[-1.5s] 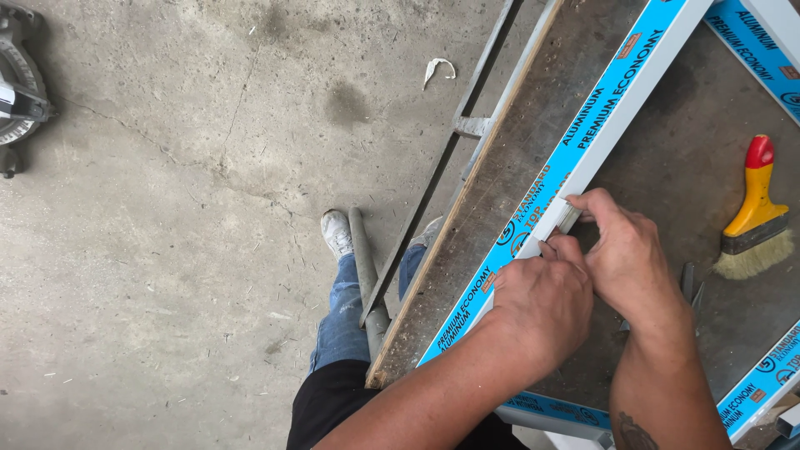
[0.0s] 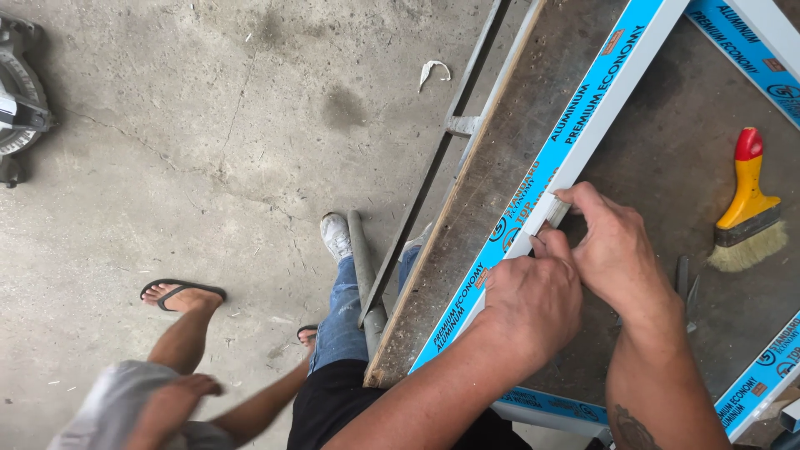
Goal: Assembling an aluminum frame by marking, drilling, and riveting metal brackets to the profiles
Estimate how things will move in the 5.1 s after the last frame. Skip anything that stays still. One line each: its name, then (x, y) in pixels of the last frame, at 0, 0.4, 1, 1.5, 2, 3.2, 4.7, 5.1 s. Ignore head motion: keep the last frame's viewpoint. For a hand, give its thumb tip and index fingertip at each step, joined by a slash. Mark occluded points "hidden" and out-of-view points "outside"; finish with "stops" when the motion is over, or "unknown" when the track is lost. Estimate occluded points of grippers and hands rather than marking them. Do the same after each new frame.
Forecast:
left hand: (558, 281)/(535, 226) (563, 280)/(538, 226) (551, 279)/(537, 230) (556, 266)/(542, 224) (557, 263)/(544, 235) (571, 267)/(551, 226) (555, 280)/(541, 237) (548, 274)/(540, 232)
right hand: (541, 236)/(557, 199) (545, 234)/(557, 200) (577, 233)/(555, 181) (563, 247)/(585, 187) (534, 235)/(568, 196) (542, 230)/(568, 196) (553, 256)/(588, 194) (566, 239)/(559, 232)

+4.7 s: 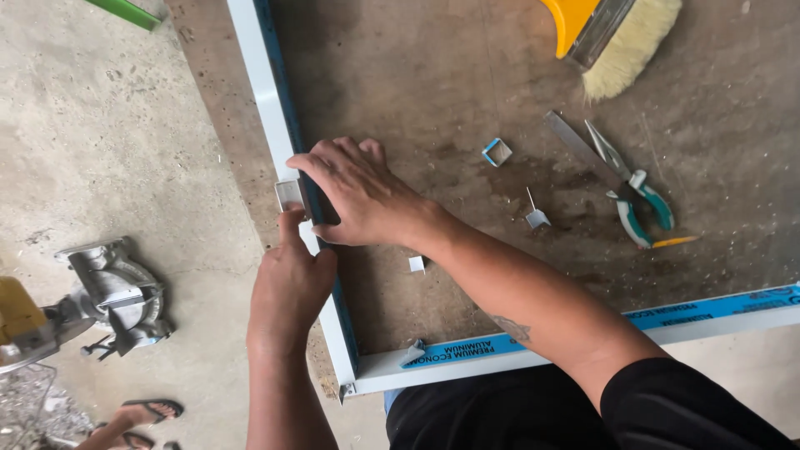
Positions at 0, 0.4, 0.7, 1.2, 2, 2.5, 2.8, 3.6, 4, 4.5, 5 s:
small metal bracket: (290, 196) (292, 193) (292, 194) (291, 194) (286, 197) (302, 194) (307, 191) (296, 194) (299, 193) (303, 193) (298, 198)
left hand: (320, 255)/(303, 221) (314, 252)/(300, 217) (313, 255)/(301, 217) (317, 256)/(302, 217) (324, 246)/(301, 217) (338, 234)/(329, 220) (339, 238)/(330, 214) (333, 241)/(317, 218) (339, 242)/(318, 207) (346, 232)/(320, 213) (341, 249)/(306, 217)
right hand: (320, 230)/(293, 165) (334, 205)/(322, 204) (336, 219)/(309, 204) (339, 220)/(304, 199) (303, 233)/(283, 179) (316, 227)/(293, 179) (324, 222)/(301, 175) (314, 222)/(296, 176) (313, 220)/(295, 179) (335, 237)/(299, 169) (627, 176)/(673, 111)

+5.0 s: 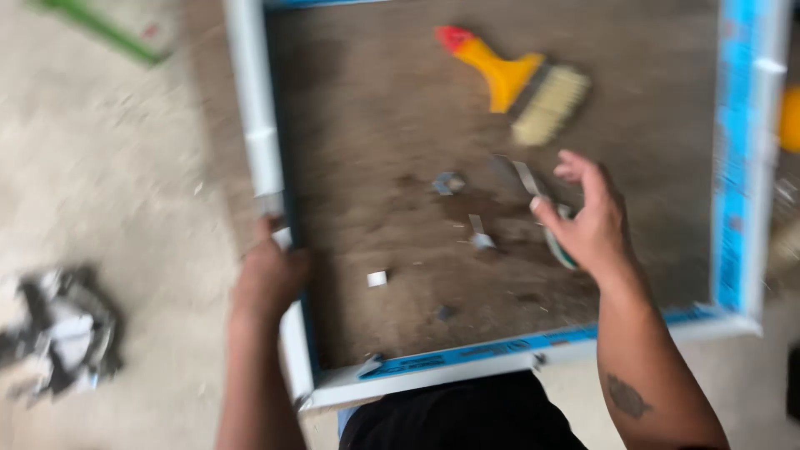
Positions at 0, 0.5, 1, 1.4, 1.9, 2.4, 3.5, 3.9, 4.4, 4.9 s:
small metal bracket: (270, 206) (275, 203) (263, 205) (265, 201) (261, 202) (256, 199) stops
short yellow pencil: hidden (603, 268) (553, 263) (315, 182) (261, 162) (231, 178) (209, 197) (208, 200) (210, 202) (214, 191)
left hand: (304, 253)/(275, 225) (298, 255)/(275, 222) (285, 256)/(273, 230) (291, 251)/(276, 224) (283, 252)/(268, 223) (281, 249)/(268, 221) (271, 252)/(272, 229) stops
right hand: (540, 202)/(566, 152) (585, 282)/(597, 262) (565, 275)/(567, 263) (314, 192)/(311, 174) (261, 164)/(255, 158) (243, 179)/(235, 174) (227, 194)/(221, 192) (226, 197)/(220, 195) (226, 198)/(222, 197) (232, 189)/(227, 185)

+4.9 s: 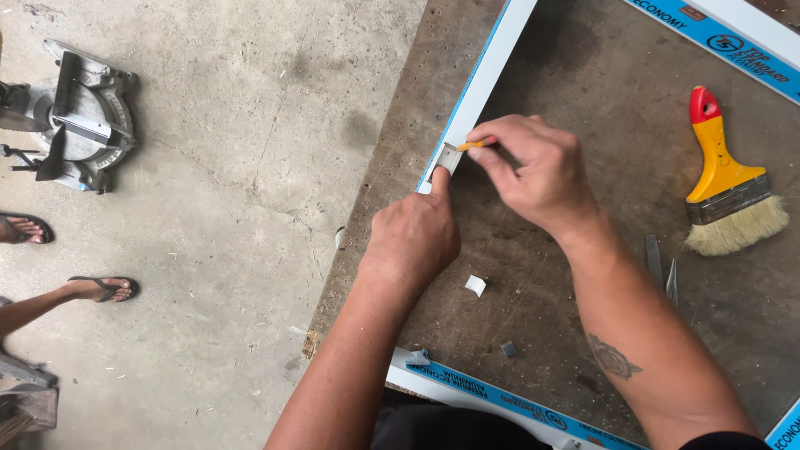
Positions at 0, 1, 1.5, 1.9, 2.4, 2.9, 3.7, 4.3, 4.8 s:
short yellow pencil: (474, 145) (490, 144) (474, 146) (461, 145) (456, 148) (504, 140) (505, 200) (501, 194) (503, 208)
left hand: (432, 219)/(440, 196) (434, 208)/(433, 177) (434, 225)/(441, 194) (442, 223)/(443, 189) (440, 220)/(445, 193) (432, 224)/(442, 197) (422, 207)/(420, 194) (434, 192)/(434, 193) (430, 189)/(428, 188)
right hand: (468, 147)/(468, 141) (492, 139)/(490, 130) (472, 149)/(474, 144) (460, 150)/(461, 144) (453, 150)/(454, 144) (500, 143)/(511, 137) (503, 202)/(502, 196) (500, 197)/(507, 191) (504, 214)/(499, 205)

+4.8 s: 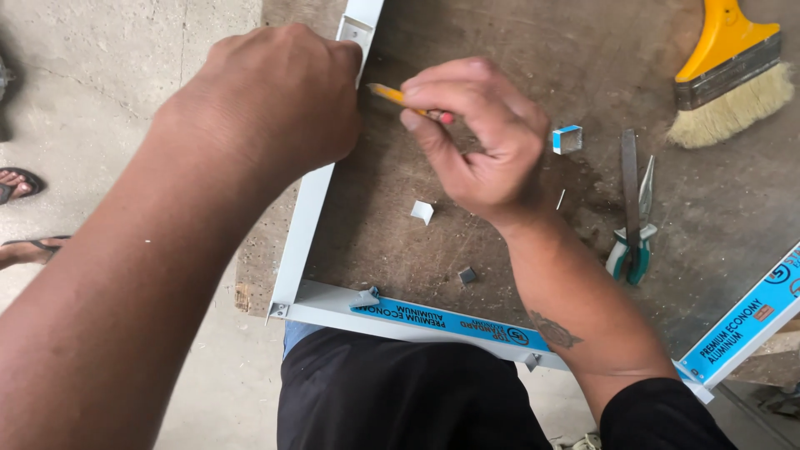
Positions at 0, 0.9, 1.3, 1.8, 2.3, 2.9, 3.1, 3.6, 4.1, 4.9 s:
short yellow pencil: (410, 103) (362, 70) (379, 70) (402, 71) (428, 71) (421, 75) (387, 79) hidden hidden (459, 71)
left hand: (322, 86)/(329, 86) (311, 86)/(325, 97) (346, 76)/(352, 87) (358, 94)/(369, 98) (334, 79)/(339, 98) (321, 73)/(325, 88) (331, 68)/(332, 92) (347, 85)/(351, 102) (350, 98)/(355, 98) (331, 67)/(336, 85)
right hand: (410, 111)/(406, 99) (376, 92)/(367, 76) (353, 100)/(349, 94) (354, 109)/(353, 106) (430, 78)/(437, 68) (421, 84)/(420, 73) (390, 89)/(384, 79) (350, 107)/(350, 103) (347, 116)/(349, 108) (461, 63)/(466, 41)

